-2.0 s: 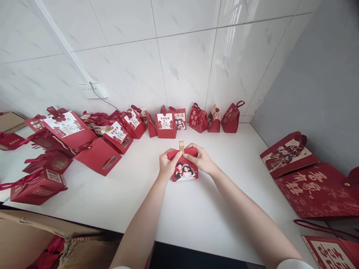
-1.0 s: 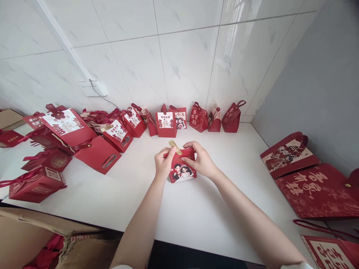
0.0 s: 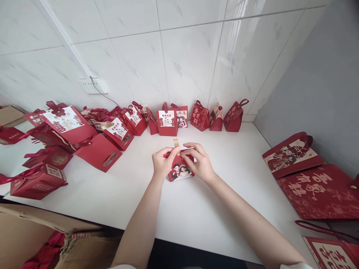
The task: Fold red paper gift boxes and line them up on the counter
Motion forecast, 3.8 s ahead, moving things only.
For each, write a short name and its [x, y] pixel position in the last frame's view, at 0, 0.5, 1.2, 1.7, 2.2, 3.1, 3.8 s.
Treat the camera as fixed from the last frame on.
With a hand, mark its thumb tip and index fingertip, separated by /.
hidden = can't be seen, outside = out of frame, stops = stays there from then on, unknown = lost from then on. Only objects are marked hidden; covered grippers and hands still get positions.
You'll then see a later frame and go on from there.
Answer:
red gift box with wedding couple picture and gold loop: [179, 168] [177, 164] [176, 164] [176, 164] [174, 163] [174, 163] [175, 160]
right hand: [186, 156]/[182, 156] [179, 164]/[172, 156] [178, 164]/[173, 153] [178, 165]/[176, 159] [177, 166]/[172, 154] [180, 166]/[171, 155] [178, 168]/[175, 162]

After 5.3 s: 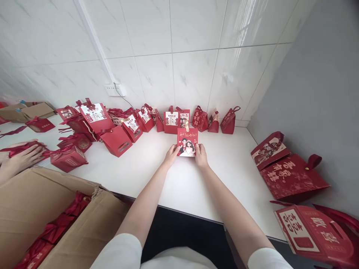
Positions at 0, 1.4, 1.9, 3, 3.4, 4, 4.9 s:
red gift box with wedding couple picture and gold loop: [187, 143] [193, 150] [194, 145] [188, 139] [186, 138] [185, 135] [190, 143]
left hand: [180, 146]/[181, 148] [184, 154]/[188, 150] [185, 146]/[188, 146] [187, 147]/[183, 134] [184, 146]/[183, 135] [185, 148]/[175, 134] [181, 149]/[179, 148]
right hand: [198, 144]/[195, 148] [203, 147]/[197, 150] [205, 145]/[200, 149] [196, 145]/[192, 149] [190, 150]/[192, 156] [190, 150]/[194, 140] [199, 146]/[200, 146]

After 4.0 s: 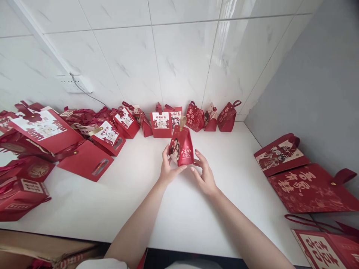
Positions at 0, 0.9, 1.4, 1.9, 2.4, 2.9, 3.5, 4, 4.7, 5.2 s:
red gift box with wedding couple picture and gold loop: [182, 147] [189, 155] [187, 159] [187, 157] [187, 161] [187, 159] [187, 153] [188, 153] [187, 147] [183, 153]
left hand: [185, 166]/[170, 146] [179, 165]/[176, 162] [179, 167]/[178, 165] [178, 165]/[176, 163] [177, 162]/[176, 161] [178, 164]/[176, 162] [179, 164]/[176, 163] [178, 164]/[177, 164] [176, 158]/[176, 156] [172, 155]/[173, 149]
right hand: [192, 169]/[195, 154] [201, 160]/[202, 159] [200, 162]/[199, 162] [199, 162]/[198, 162] [199, 162]/[198, 164] [198, 164]/[199, 164] [199, 159]/[200, 160] [201, 159]/[201, 162] [197, 163]/[196, 150] [196, 161]/[198, 156]

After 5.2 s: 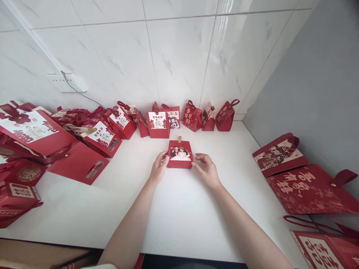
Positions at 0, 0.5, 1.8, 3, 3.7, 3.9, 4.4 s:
red gift box with wedding couple picture and gold loop: [180, 154] [183, 156] [185, 155] [188, 151] stops
left hand: [168, 157]/[170, 150] [178, 166]/[178, 155] [174, 159]/[173, 160] [183, 168]/[178, 157] [183, 168]/[181, 152] [182, 167]/[181, 152] [181, 165]/[181, 153]
right hand: [194, 163]/[195, 158] [193, 163]/[192, 154] [199, 159]/[195, 160] [190, 167]/[194, 150] [192, 165]/[191, 155] [192, 165]/[192, 154] [201, 159]/[195, 153]

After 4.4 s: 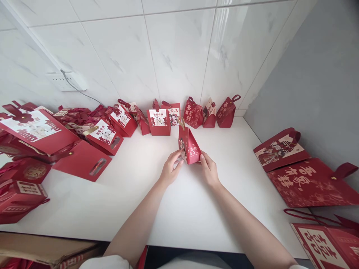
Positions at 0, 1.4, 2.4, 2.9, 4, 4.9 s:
red gift box with wedding couple picture and gold loop: [189, 146] [186, 149] [184, 148] [192, 142] [164, 138] [179, 158]
left hand: [182, 161]/[182, 149] [177, 158]/[177, 147] [172, 155]/[170, 152] [177, 155]/[177, 154] [151, 150]/[174, 150] [155, 148]/[164, 148]
right hand: [202, 156]/[196, 149] [202, 154]/[198, 150] [195, 160]/[196, 149] [194, 167]/[192, 152] [200, 163]/[194, 162] [193, 165]/[191, 158]

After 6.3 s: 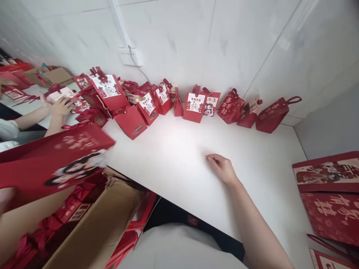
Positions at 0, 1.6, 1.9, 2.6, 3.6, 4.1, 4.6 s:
red floral gift box with gold calligraphy and red loop: [273, 117] [273, 117] [273, 117] [273, 117] [267, 119] [220, 140] [216, 134]
right hand: [210, 158]/[206, 158] [209, 160]/[207, 159] [208, 158]/[205, 158] [272, 132]/[273, 128] [283, 119]/[278, 119] [235, 136]/[237, 128] [226, 137]/[225, 131]

